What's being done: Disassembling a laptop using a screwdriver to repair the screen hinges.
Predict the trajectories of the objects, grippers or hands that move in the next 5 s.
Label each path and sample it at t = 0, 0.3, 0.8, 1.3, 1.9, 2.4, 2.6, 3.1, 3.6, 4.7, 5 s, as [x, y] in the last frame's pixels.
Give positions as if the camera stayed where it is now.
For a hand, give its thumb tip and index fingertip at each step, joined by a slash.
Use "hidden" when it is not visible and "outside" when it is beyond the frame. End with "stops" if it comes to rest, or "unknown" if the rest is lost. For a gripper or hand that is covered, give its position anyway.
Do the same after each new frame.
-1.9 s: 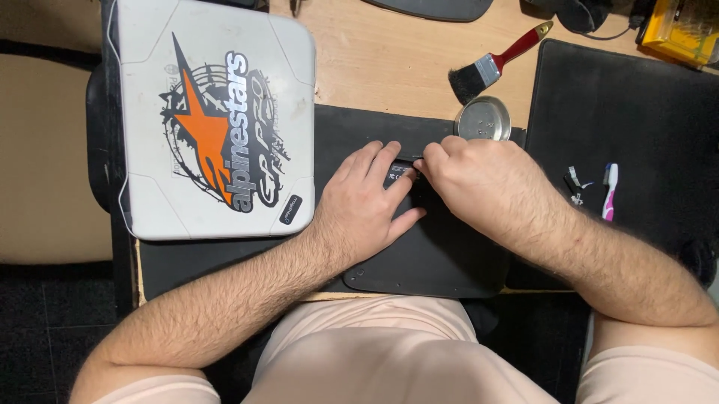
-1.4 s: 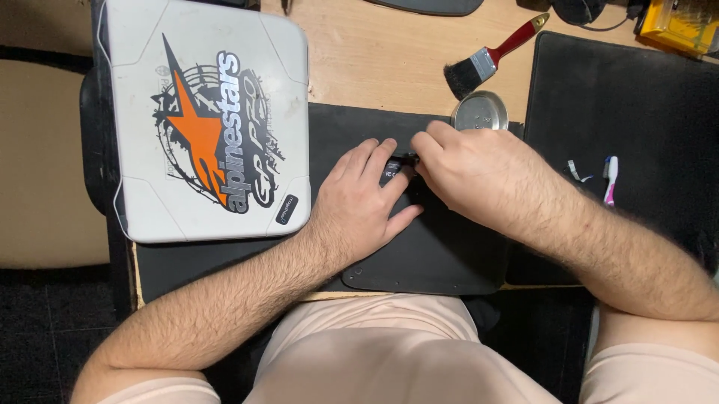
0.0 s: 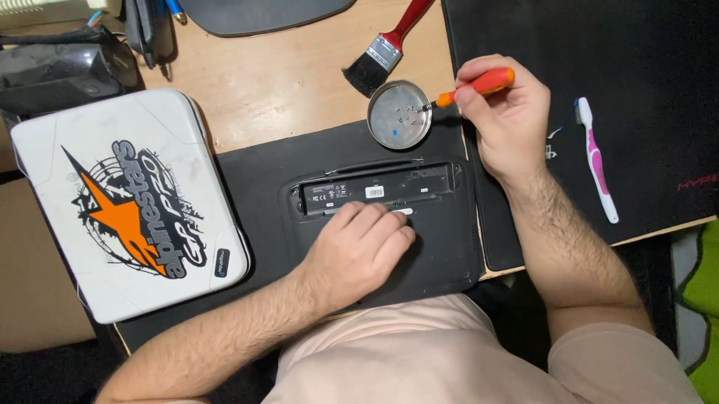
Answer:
orange and red screwdriver: [470, 91] [464, 89] [448, 96] [443, 97] [450, 92] [457, 89] [445, 114] [431, 158] [432, 160] [436, 177] [437, 181]
left hand: [401, 226]/[403, 235] [415, 250]/[394, 263] [421, 274]/[378, 269] [416, 262]/[378, 266] [415, 260]/[378, 266] [408, 249]/[378, 253] [383, 209]/[373, 193] [382, 203]/[382, 192] [382, 205]/[379, 198] [386, 210]/[379, 209] [388, 212]/[381, 208]
right hand: [458, 87]/[466, 79] [448, 89]/[465, 74] [433, 98]/[454, 72] [430, 98]/[450, 75] [437, 93]/[460, 69] [444, 86]/[466, 66] [437, 112]/[459, 85] [427, 162]/[445, 130] [426, 166]/[444, 133] [426, 186]/[453, 155] [425, 191]/[455, 159]

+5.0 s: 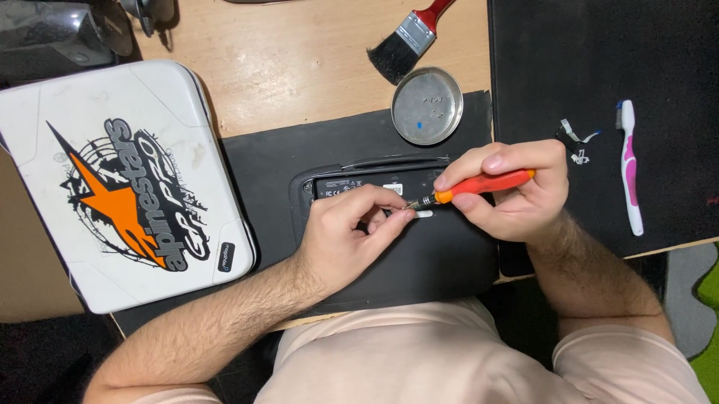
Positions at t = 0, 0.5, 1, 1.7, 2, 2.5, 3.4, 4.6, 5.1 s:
orange and red screwdriver: [472, 187] [486, 178] [479, 175] [475, 175] [469, 183] [441, 189] hidden [434, 185] [433, 185]
left hand: [410, 213]/[403, 209] [419, 229]/[412, 200] [421, 232]/[417, 196] [423, 235]/[418, 196] [426, 238]/[422, 192] [432, 241]/[421, 186] stops
right hand: [456, 197]/[497, 166] [476, 173]/[514, 151] [468, 171]/[500, 147] [467, 171]/[498, 147] [452, 178]/[483, 161] [437, 192]/[470, 198] [466, 187]/[461, 204] [439, 190]/[470, 195] [479, 186]/[461, 199]

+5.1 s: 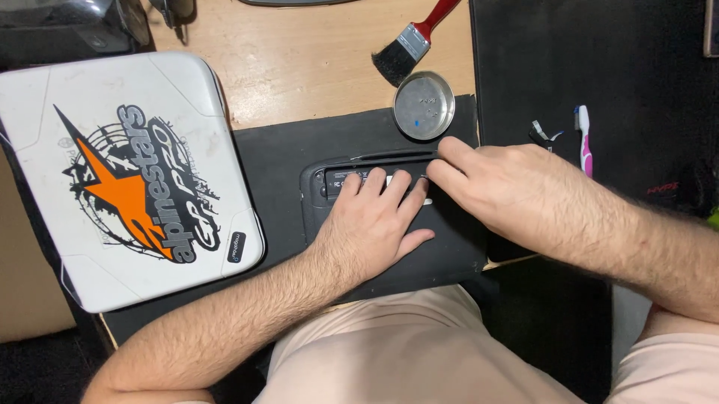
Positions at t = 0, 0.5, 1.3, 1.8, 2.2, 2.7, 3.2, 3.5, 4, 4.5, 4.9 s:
orange and red screwdriver: [435, 176] [435, 176] hidden hidden [517, 116] [483, 108] [485, 107] [501, 117] [419, 154] [414, 161] [414, 161]
left hand: [432, 234]/[421, 180] [431, 234]/[419, 180] [433, 234]/[420, 181] [432, 233]/[421, 180] [434, 233]/[423, 175] [428, 235]/[421, 181] [440, 246]/[424, 231] [394, 246]/[349, 261] [361, 190]/[357, 176] [363, 183]/[362, 183] [363, 187]/[350, 180]
right hand: [477, 175]/[462, 185] [484, 174]/[468, 184] [470, 173]/[465, 189] [458, 181]/[465, 188] [501, 111]/[509, 111] [479, 99]/[484, 99] [480, 96]/[487, 98] [494, 108]/[500, 103] [409, 155]/[426, 137] [406, 164]/[422, 146] [404, 163]/[422, 145]

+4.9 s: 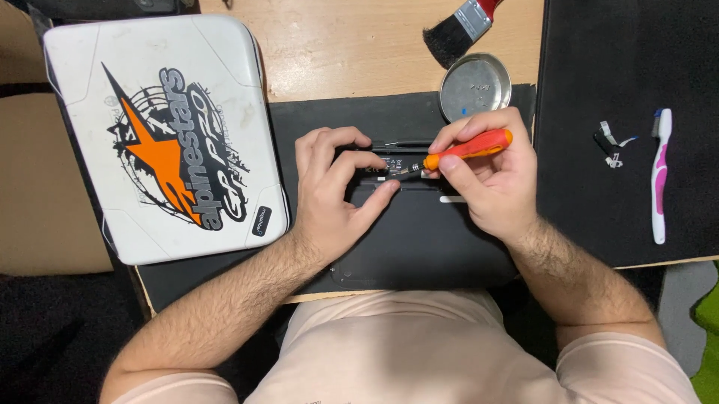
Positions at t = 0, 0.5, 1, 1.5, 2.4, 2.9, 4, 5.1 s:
orange and red screwdriver: [454, 155] [408, 146] [402, 149] [400, 152] [354, 165] [352, 165] hidden [356, 169]
left hand: [395, 176]/[383, 167] [390, 237]/[377, 185] [392, 247]/[366, 182] [394, 248]/[366, 177] [400, 246]/[360, 172] [393, 240]/[359, 177] [386, 249]/[384, 233] [387, 248]/[385, 233]
right hand: [443, 155]/[466, 138] [386, 148]/[409, 130] [385, 150]/[406, 133] [383, 152]/[402, 140] [407, 165]/[398, 183] [360, 173]/[396, 174] [409, 165]/[392, 179] [394, 165]/[401, 178]

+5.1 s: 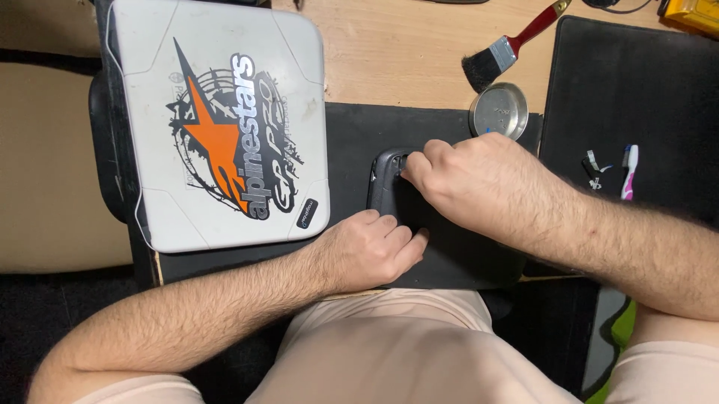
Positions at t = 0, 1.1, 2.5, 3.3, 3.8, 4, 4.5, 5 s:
orange and red screwdriver: [401, 171] [467, 165] [550, 111] [530, 179] [516, 185] [516, 186] [521, 186] [514, 184]
left hand: [422, 246]/[420, 233] [422, 249]/[422, 233] [453, 184]/[441, 176] [465, 195]/[451, 182] [456, 185]/[453, 183] [454, 186]/[450, 185] [455, 189]/[447, 180] [468, 201]/[455, 178]
right hand: [438, 169]/[446, 181] [467, 169]/[470, 160] [531, 106]/[558, 99] [510, 178]/[551, 168] [502, 185]/[534, 175] [502, 186]/[535, 176] [503, 182]/[535, 184] [494, 179]/[521, 183]

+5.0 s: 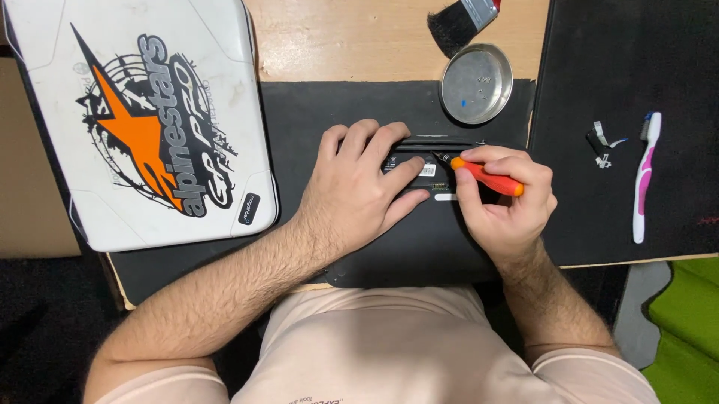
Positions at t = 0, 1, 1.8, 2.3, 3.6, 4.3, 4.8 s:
orange and red screwdriver: [476, 172] [459, 169] [436, 155] [447, 155] stops
left hand: [427, 191]/[415, 164] [432, 204]/[422, 155] [432, 209]/[417, 160] [431, 210]/[420, 155] [426, 206]/[417, 159] stops
right hand: [455, 165]/[484, 170] [451, 169]/[460, 170] [465, 158]/[473, 180] [445, 163]/[481, 173] [444, 162]/[481, 173] [474, 161]/[471, 168] [443, 162]/[480, 174]

